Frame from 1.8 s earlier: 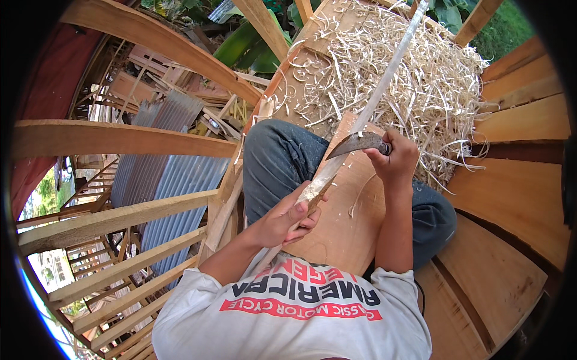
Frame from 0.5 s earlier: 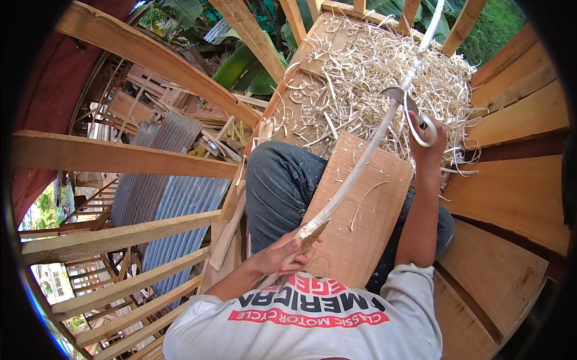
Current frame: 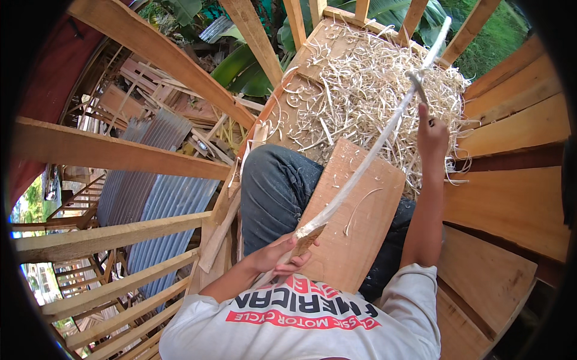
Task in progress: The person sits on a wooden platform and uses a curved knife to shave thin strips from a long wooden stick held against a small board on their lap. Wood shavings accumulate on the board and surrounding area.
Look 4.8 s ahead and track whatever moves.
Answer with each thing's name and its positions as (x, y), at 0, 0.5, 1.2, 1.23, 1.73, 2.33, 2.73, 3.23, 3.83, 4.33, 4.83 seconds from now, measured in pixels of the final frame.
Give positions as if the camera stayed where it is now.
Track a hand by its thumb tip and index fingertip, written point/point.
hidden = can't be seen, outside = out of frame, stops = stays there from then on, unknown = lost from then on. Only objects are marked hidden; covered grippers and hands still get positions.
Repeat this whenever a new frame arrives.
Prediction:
long pale wooden stick: (377, 148) (354, 133) (350, 138) (349, 139) (348, 142) (370, 146) (356, 129) (398, 146) (392, 144) (350, 128) (350, 124)
curved knife: (421, 93) (338, 193) (397, 166) (373, 183) (357, 178) (429, 76) (368, 131) (448, 80) (441, 88) (423, 96) (373, 160)
left hand: (292, 236)/(316, 243) (275, 214)/(314, 234) (270, 223)/(306, 243) (269, 222)/(305, 242) (270, 229)/(306, 246) (284, 227)/(317, 246) (273, 222)/(306, 241) (293, 236)/(321, 256) (289, 234)/(318, 255) (267, 223)/(295, 240) (275, 231)/(270, 214)
right hand: (415, 107)/(422, 132) (337, 203)/(364, 200) (389, 175)/(408, 185) (368, 190)/(393, 196) (347, 186)/(387, 186) (421, 82)/(438, 108) (365, 138)/(385, 144) (435, 99)/(439, 119) (439, 101)/(439, 122) (423, 109)/(423, 133) (371, 168)/(383, 175)

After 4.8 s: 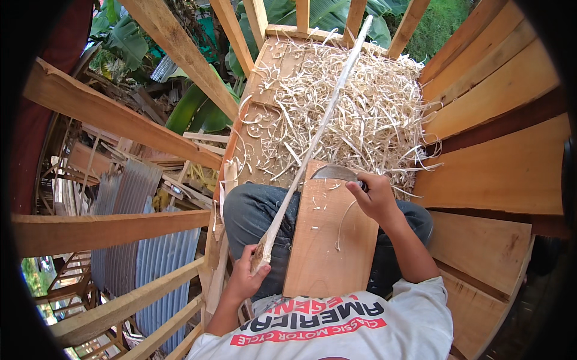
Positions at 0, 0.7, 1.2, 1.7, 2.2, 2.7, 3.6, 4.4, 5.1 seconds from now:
long pale wooden stick: (315, 144) (289, 156) (286, 154) (292, 153) (295, 146) (295, 148) (305, 139) (303, 130) (306, 126)
curved knife: (345, 175) (297, 185) (319, 111) (304, 115) (309, 105) (293, 136) (329, 114) (331, 120) (401, 96)
left hand: (270, 266)/(260, 251) (268, 275)/(255, 264) (273, 273)/(257, 264) (277, 273)/(259, 265) (276, 270)/(258, 262) (272, 272)/(257, 262) (268, 270)/(254, 260) (262, 271)/(250, 261) (267, 269)/(250, 260)
right hand: (346, 184)/(358, 186) (299, 193)/(325, 188) (318, 119)/(347, 129) (303, 125)/(331, 131) (310, 114)/(330, 126) (292, 162)/(308, 158) (341, 141)/(339, 128) (342, 148)/(339, 145) (398, 120)/(386, 123)

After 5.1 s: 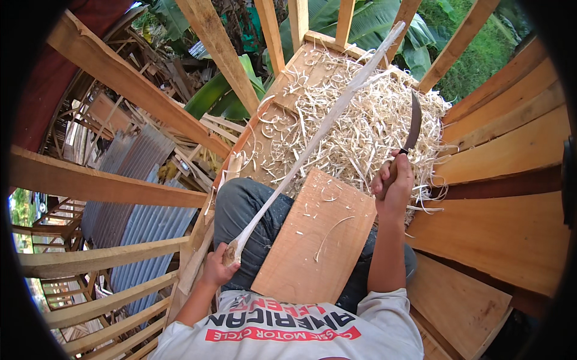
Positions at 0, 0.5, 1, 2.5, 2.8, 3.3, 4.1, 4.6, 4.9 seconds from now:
long pale wooden stick: (316, 139) (326, 157) (337, 169) (304, 168) (301, 160) (304, 165) (288, 167) (280, 159) (289, 156)
curved knife: (414, 132) (393, 132) (333, 188) (309, 177) (342, 126) (306, 201) (290, 183) (312, 107) (305, 140)
left hand: (243, 264)/(230, 252) (232, 269)/(220, 254) (234, 269)/(223, 254) (246, 267)/(230, 258) (246, 267)/(230, 259) (240, 267)/(228, 258) (242, 263)/(229, 255) stops
right hand: (404, 155)/(392, 156) (374, 162)/(369, 160) (339, 212)/(341, 200) (310, 186)/(338, 194) (343, 135)/(369, 152) (304, 208)/(327, 217) (292, 191)/(324, 197) (314, 119)/(345, 134) (302, 154)/(331, 161)

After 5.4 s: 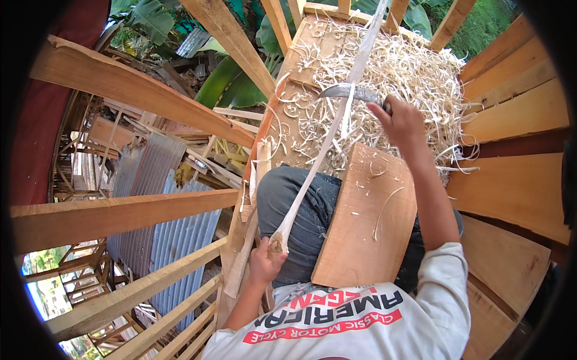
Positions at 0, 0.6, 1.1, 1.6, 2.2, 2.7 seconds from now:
long pale wooden stick: (334, 128) (360, 128) (366, 124) stops
curved knife: (363, 94) (351, 175) (400, 124) (407, 125) (407, 128) (392, 148)
left hand: (290, 256)/(274, 248) (277, 256)/(274, 242) (275, 253)/(271, 242) (272, 248)/(267, 242) (269, 244)/(264, 244) (270, 242)/(263, 246)
right hand: (367, 107)/(388, 118) (371, 205)/(372, 205) (403, 157)/(401, 148) (411, 156)/(408, 149) (421, 162)/(407, 150) (407, 173)/(397, 175)

